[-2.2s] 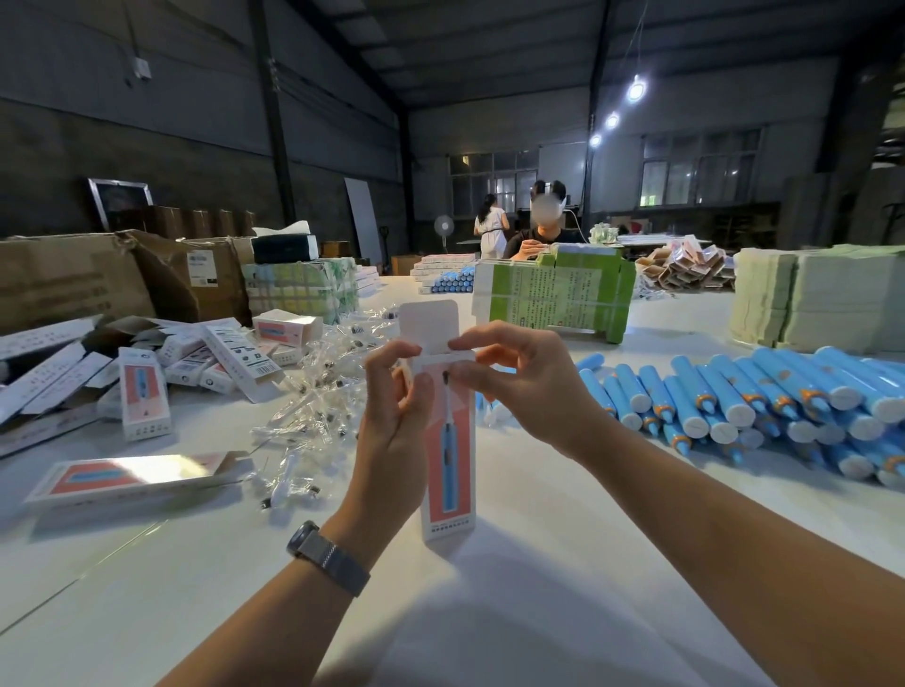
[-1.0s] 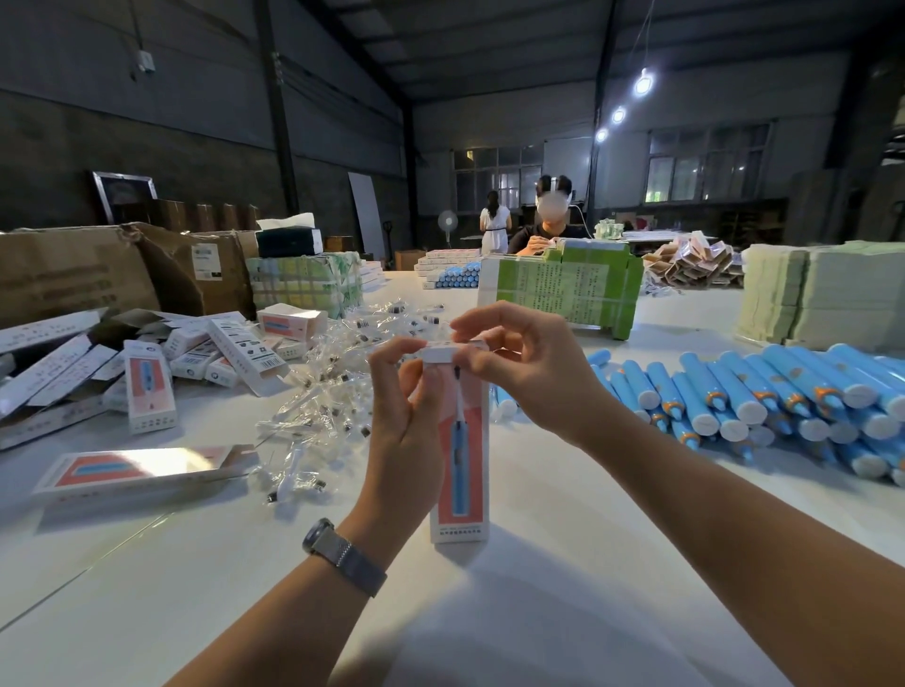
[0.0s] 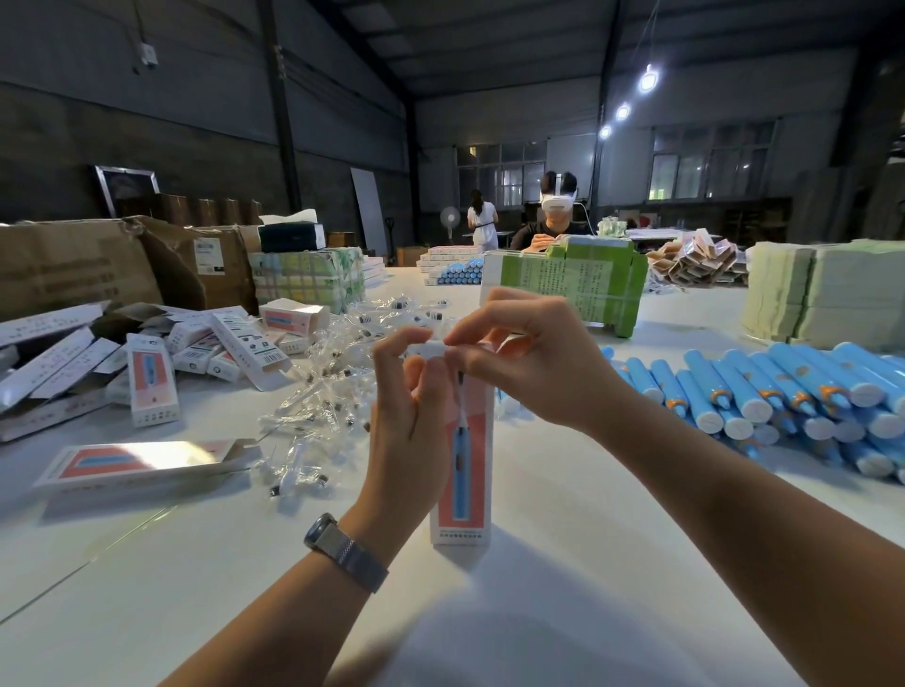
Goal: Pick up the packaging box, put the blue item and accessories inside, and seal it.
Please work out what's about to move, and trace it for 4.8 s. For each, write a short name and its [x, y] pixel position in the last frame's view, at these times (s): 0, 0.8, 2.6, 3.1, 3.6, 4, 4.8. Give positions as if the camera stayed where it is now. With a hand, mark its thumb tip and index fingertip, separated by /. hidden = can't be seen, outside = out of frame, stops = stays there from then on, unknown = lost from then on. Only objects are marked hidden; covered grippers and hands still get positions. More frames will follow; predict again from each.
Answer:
pink and white toothbrush box: [462, 448] [469, 449] hidden hidden outside hidden hidden
pink and white toothbrush box: [141, 462] [141, 462] [141, 462] [141, 462] [141, 462] [141, 462] [105, 476]
left hand: [434, 359]/[438, 343] [442, 359]/[455, 334] unknown
right hand: [450, 351]/[445, 342] [469, 341]/[463, 336] unknown

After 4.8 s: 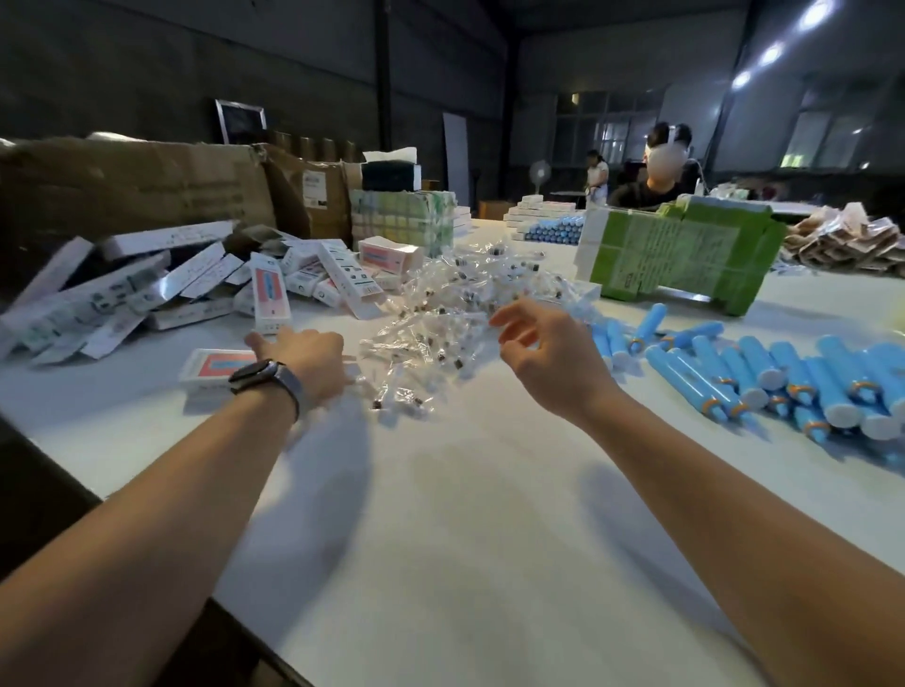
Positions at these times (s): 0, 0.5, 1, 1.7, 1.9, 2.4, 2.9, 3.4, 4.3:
pink and white toothbrush box: [247, 365] [587, 333] [552, 343] [548, 345] [552, 346] [560, 337] [565, 337] [571, 340] [421, 251]
blue electric toothbrush handle: [706, 381] [712, 373] [652, 250] [520, 219] [537, 191] [590, 124] [606, 172] [583, 238] [421, 205]
left hand: [317, 371]/[328, 362] [630, 300]/[578, 249] [570, 307]/[499, 264] [576, 313]/[501, 259] [590, 317]/[500, 253] [595, 324]/[514, 251] [566, 294]/[517, 244] [561, 290]/[533, 266] [430, 210]/[366, 189]
right hand: [504, 340]/[487, 323] [690, 392]/[682, 375] [638, 268]/[681, 212] [553, 261]/[589, 232] [561, 257]/[562, 234] [570, 201]/[589, 185] [559, 225]/[592, 180] [560, 264]/[610, 132] [411, 411]/[422, 408]

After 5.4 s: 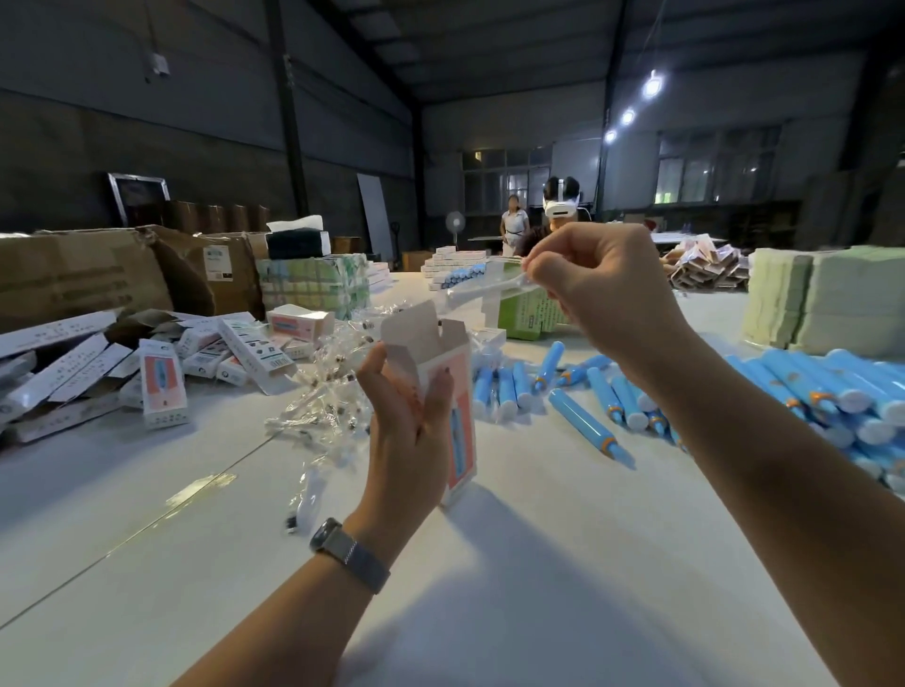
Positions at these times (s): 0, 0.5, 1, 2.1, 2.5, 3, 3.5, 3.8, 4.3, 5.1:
pink and white toothbrush box: [450, 418] [445, 412] [447, 415] [459, 451] [458, 453] [458, 454] [461, 460] stops
brush head in clear wrapper: [481, 288] [485, 321] hidden hidden hidden hidden hidden hidden hidden hidden
left hand: [441, 371]/[403, 345] [463, 379]/[426, 345] [461, 374]/[423, 342] [433, 369]/[432, 359] [433, 370]/[437, 360] [437, 364]/[435, 355] [430, 368]/[433, 357] [431, 358]/[437, 364] [426, 354]/[434, 361] [422, 344]/[433, 359]
right hand: [528, 267]/[520, 276] [502, 289]/[497, 293] [455, 348]/[450, 341] [467, 361]/[474, 321] [471, 367]/[480, 339] [473, 363]/[469, 328] [454, 372]/[452, 332] [455, 370]/[453, 343] [451, 371]/[461, 341] [448, 362]/[465, 345]

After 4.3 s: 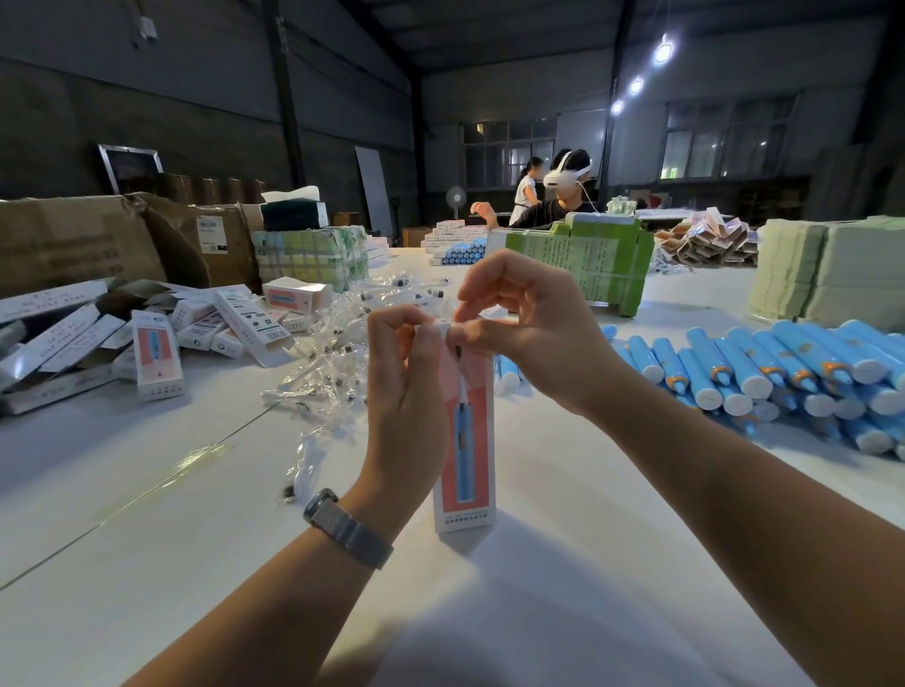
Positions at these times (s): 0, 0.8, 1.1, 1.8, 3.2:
pink and white toothbrush box: [464, 429] [469, 428] [471, 429] [487, 428] [472, 423]
left hand: [424, 316]/[432, 323] [419, 304]/[431, 320] [420, 307]/[432, 322] [427, 305]/[440, 331] [449, 335]/[441, 331]
right hand: [450, 335]/[461, 301] [447, 324]/[465, 305] [455, 330]/[461, 297] [490, 329]/[498, 304] [488, 342]/[483, 302]

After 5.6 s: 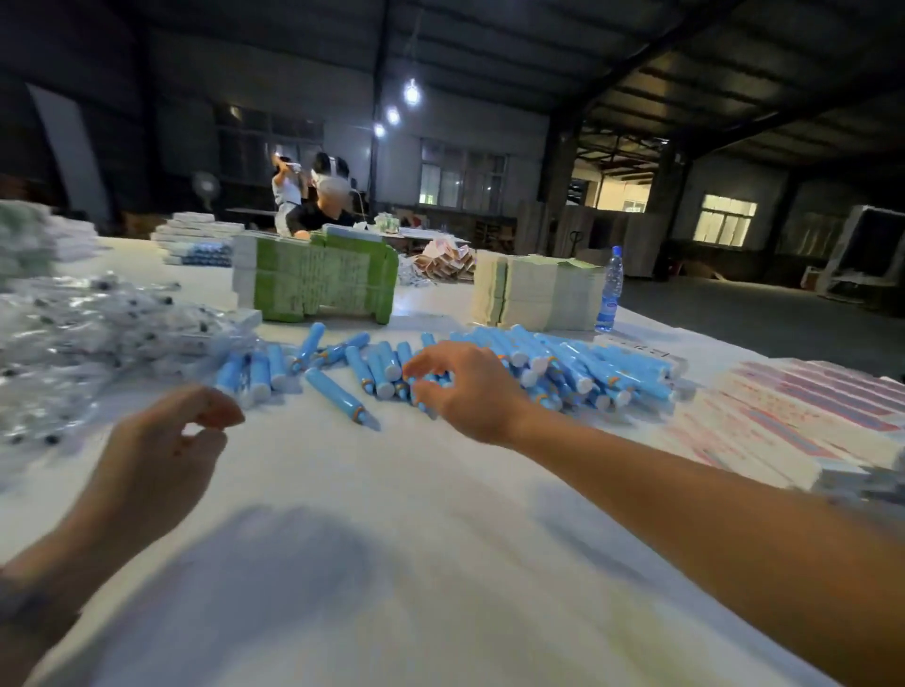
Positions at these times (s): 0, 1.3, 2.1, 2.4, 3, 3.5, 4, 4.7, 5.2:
pink and white toothbrush box: hidden outside [194, 384] [187, 390] [172, 390] [193, 397] [185, 386] outside outside
blue electric toothbrush handle: [339, 397] [339, 397] [338, 389] [301, 345] [288, 237] [249, 280] [223, 298] hidden hidden

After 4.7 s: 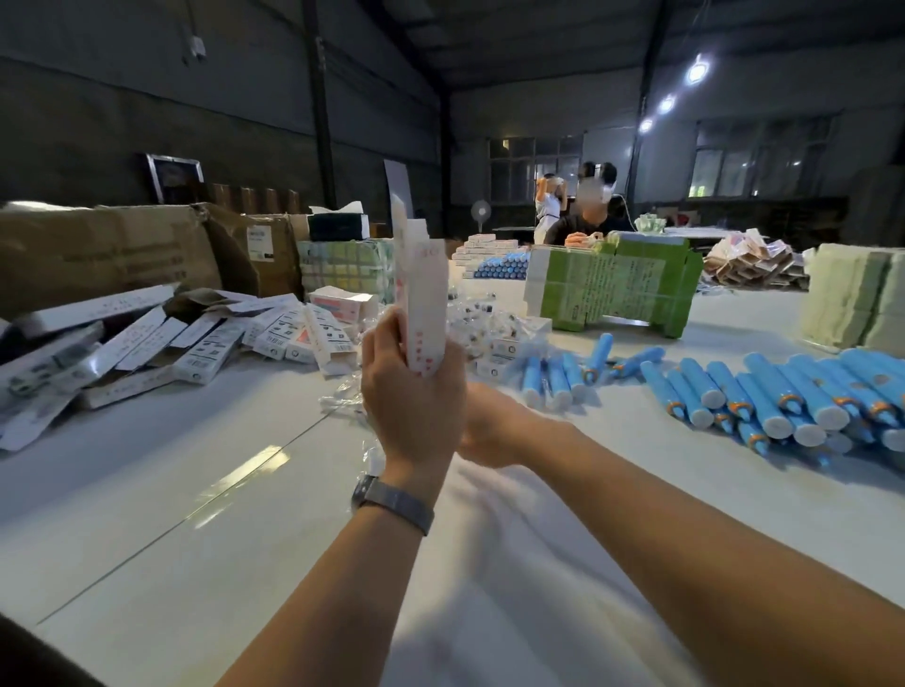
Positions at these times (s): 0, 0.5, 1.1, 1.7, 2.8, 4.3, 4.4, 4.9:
pink and white toothbrush box: [421, 326] [418, 328] [512, 396] [529, 402] [547, 405] [541, 426] [543, 428] [548, 424]
brush head in clear wrapper: hidden hidden [617, 261] [604, 289] hidden hidden hidden hidden
left hand: [450, 332]/[409, 309] [456, 339]/[399, 308] [584, 422]/[523, 362] [578, 418]/[531, 375] [582, 420]/[560, 369] [519, 363]/[520, 309] [528, 368]/[519, 317] [529, 370]/[529, 337]
right hand: [442, 428]/[420, 408] [446, 404]/[432, 382] [607, 285]/[664, 294] [579, 308]/[605, 243] [563, 322]/[558, 344] [564, 364]/[558, 309] [562, 364]/[562, 303] [564, 362]/[550, 318]

